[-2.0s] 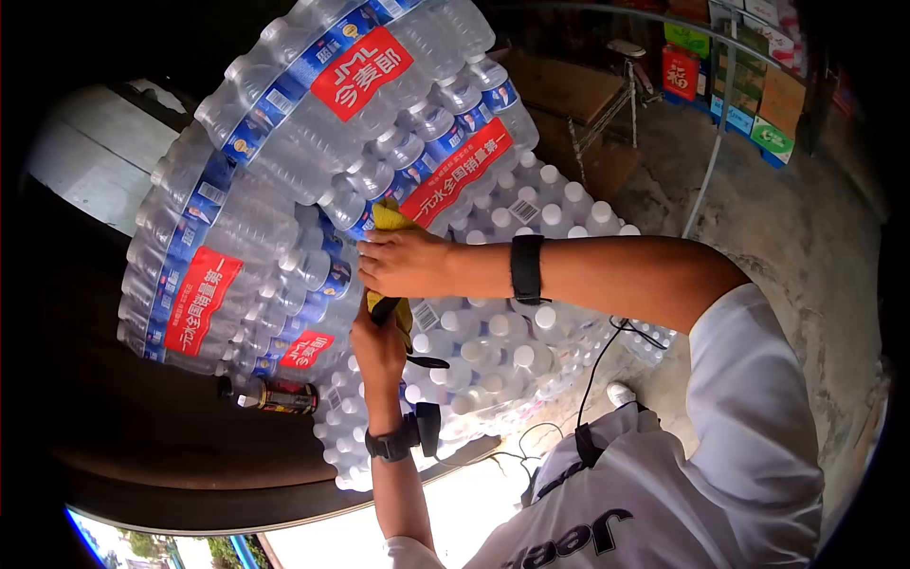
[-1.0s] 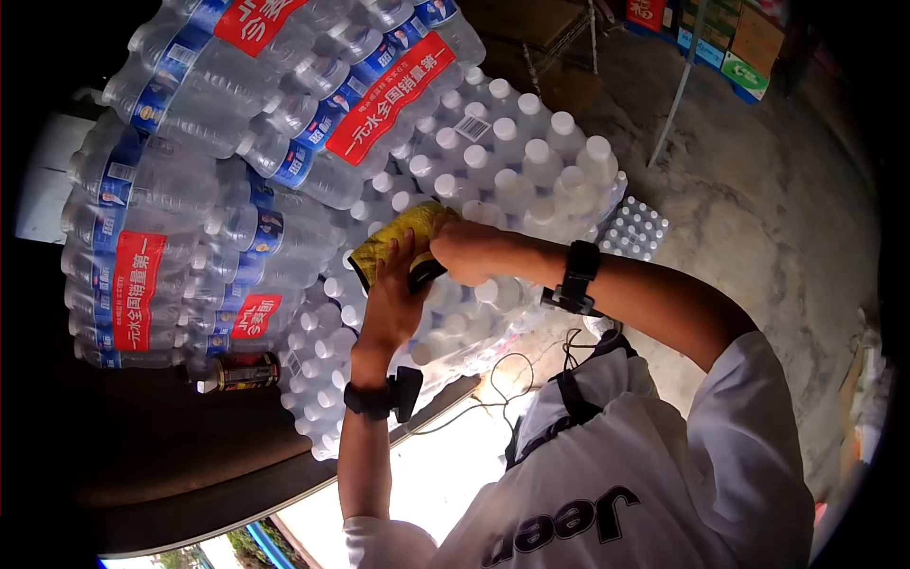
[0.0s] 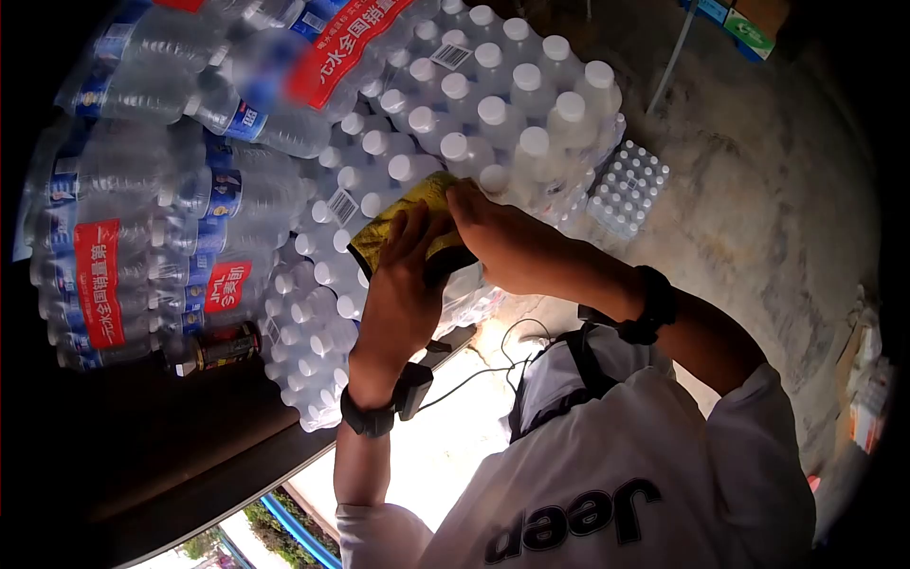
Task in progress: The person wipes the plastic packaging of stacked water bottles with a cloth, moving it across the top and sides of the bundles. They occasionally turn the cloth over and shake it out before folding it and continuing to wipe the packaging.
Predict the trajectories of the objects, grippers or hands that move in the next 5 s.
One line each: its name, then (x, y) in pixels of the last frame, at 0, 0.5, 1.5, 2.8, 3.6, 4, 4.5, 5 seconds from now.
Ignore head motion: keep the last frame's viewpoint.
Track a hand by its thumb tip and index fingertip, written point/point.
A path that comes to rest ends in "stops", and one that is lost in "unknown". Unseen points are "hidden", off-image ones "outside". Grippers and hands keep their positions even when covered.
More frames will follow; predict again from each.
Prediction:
yellow cloth with black trim: (412, 228) (526, 313) (415, 265) (379, 230) (401, 288) (344, 283) (364, 254) (377, 263)
left hand: (439, 270)/(443, 217) (511, 373)/(517, 334) (427, 314)/(417, 261) (390, 265)/(369, 221) (428, 321)/(395, 278) (371, 325)/(337, 285) (383, 296)/(358, 251) (402, 296)/(372, 255)
right hand: (488, 254)/(461, 208) (559, 332)/(519, 298) (476, 282)/(431, 247) (426, 253)/(381, 213) (462, 295)/(395, 274) (386, 299)/(332, 280) (417, 268)/(360, 240) (446, 282)/(377, 242)

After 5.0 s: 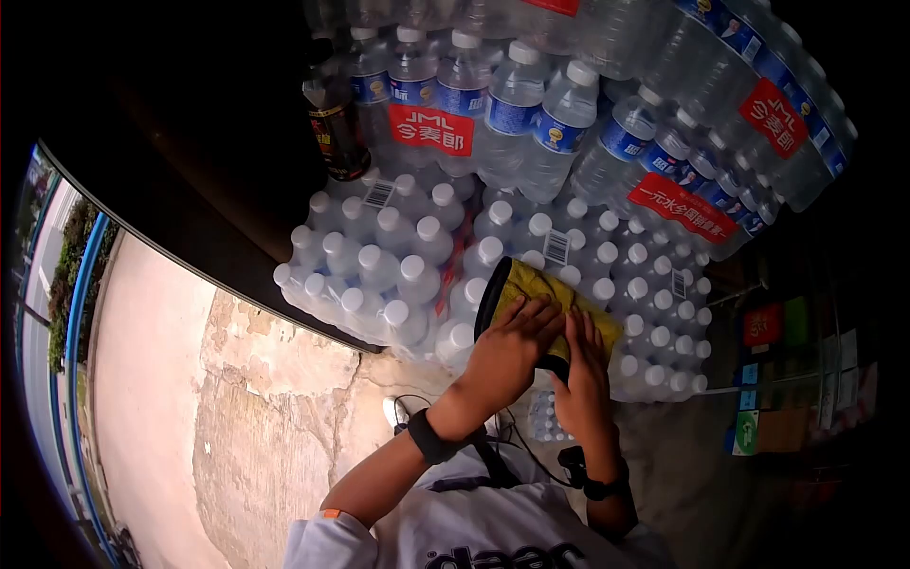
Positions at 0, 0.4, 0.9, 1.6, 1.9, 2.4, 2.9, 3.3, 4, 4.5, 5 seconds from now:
yellow cloth with black trim: (549, 314) (518, 340) (495, 333) (406, 258) (404, 264) (401, 237) (433, 180) (442, 194) (424, 215) (406, 247) (392, 279)
left hand: (532, 348)/(561, 312) (505, 378)/(526, 336) (462, 379)/(487, 323) (362, 297)/(404, 263) (370, 297)/(407, 266) (387, 276)/(423, 244) (413, 196)/(425, 169) (427, 222)/(455, 186) (408, 252)/(431, 214) (393, 288)/(419, 248) (372, 313)/(412, 283)
right hand: (554, 374)/(573, 312) (542, 396)/(535, 334) (513, 379)/(498, 325) (402, 311)/(417, 263) (396, 319)/(423, 266) (408, 299)/(427, 247) (430, 174)/(434, 141) (440, 238)/(461, 189) (432, 263)/(443, 237) (419, 292)/(426, 279) (411, 329)/(434, 278)

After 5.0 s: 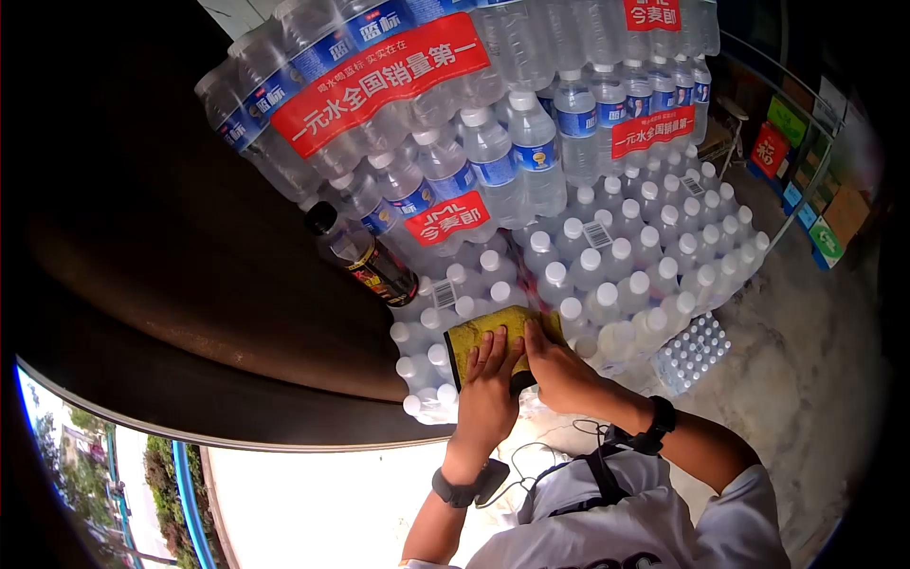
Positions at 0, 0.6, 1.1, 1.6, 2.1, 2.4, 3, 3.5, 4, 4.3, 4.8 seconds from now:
yellow cloth with black trim: (502, 347) (497, 328) (503, 354) (500, 380) (428, 395) (441, 375) (418, 392) (425, 383) (444, 379) (515, 345) (536, 363)
left hand: (505, 383)/(520, 339) (514, 358)/(514, 310) (527, 383)/(522, 337) (523, 409)/(527, 370) (427, 432)/(402, 395) (442, 402)/(421, 369) (431, 419)/(399, 392) (429, 427)/(398, 396) (437, 421)/(413, 389) (498, 382)/(503, 332) (525, 390)/(505, 363)
right hand: (541, 373)/(531, 324) (544, 359)/(525, 301) (564, 383)/(536, 331) (560, 410)/(537, 359) (456, 416)/(410, 394) (471, 399)/(430, 366) (450, 403)/(401, 385) (446, 407)/(397, 388) (443, 411)/(418, 388) (531, 373)/(509, 333) (534, 394)/(517, 353)

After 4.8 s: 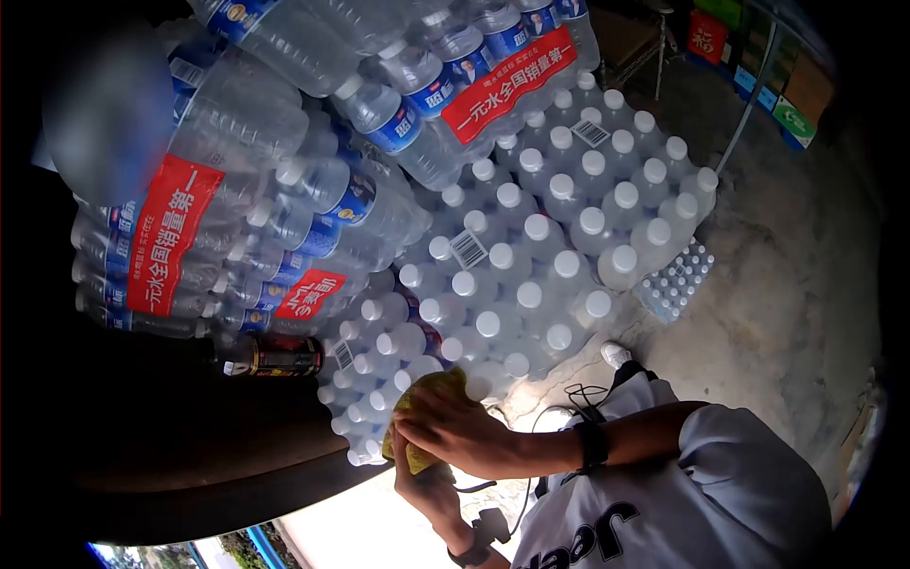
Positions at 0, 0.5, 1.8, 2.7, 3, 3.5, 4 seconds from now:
yellow cloth with black trim: (428, 415) (524, 332) (467, 270) (471, 255) (461, 243) (476, 266) (486, 287)
left hand: (424, 444)/(399, 422) (514, 402)/(523, 344) (473, 314)/(466, 264) (479, 307)/(472, 254) (472, 283)/(463, 237) (482, 323)/(478, 271) (487, 331)/(483, 279)
right hand: (434, 445)/(398, 419) (550, 360)/(528, 320) (514, 295)/(478, 264) (510, 286)/(482, 252) (497, 266)/(465, 232) (526, 294)/(482, 260) (528, 309)/(493, 274)

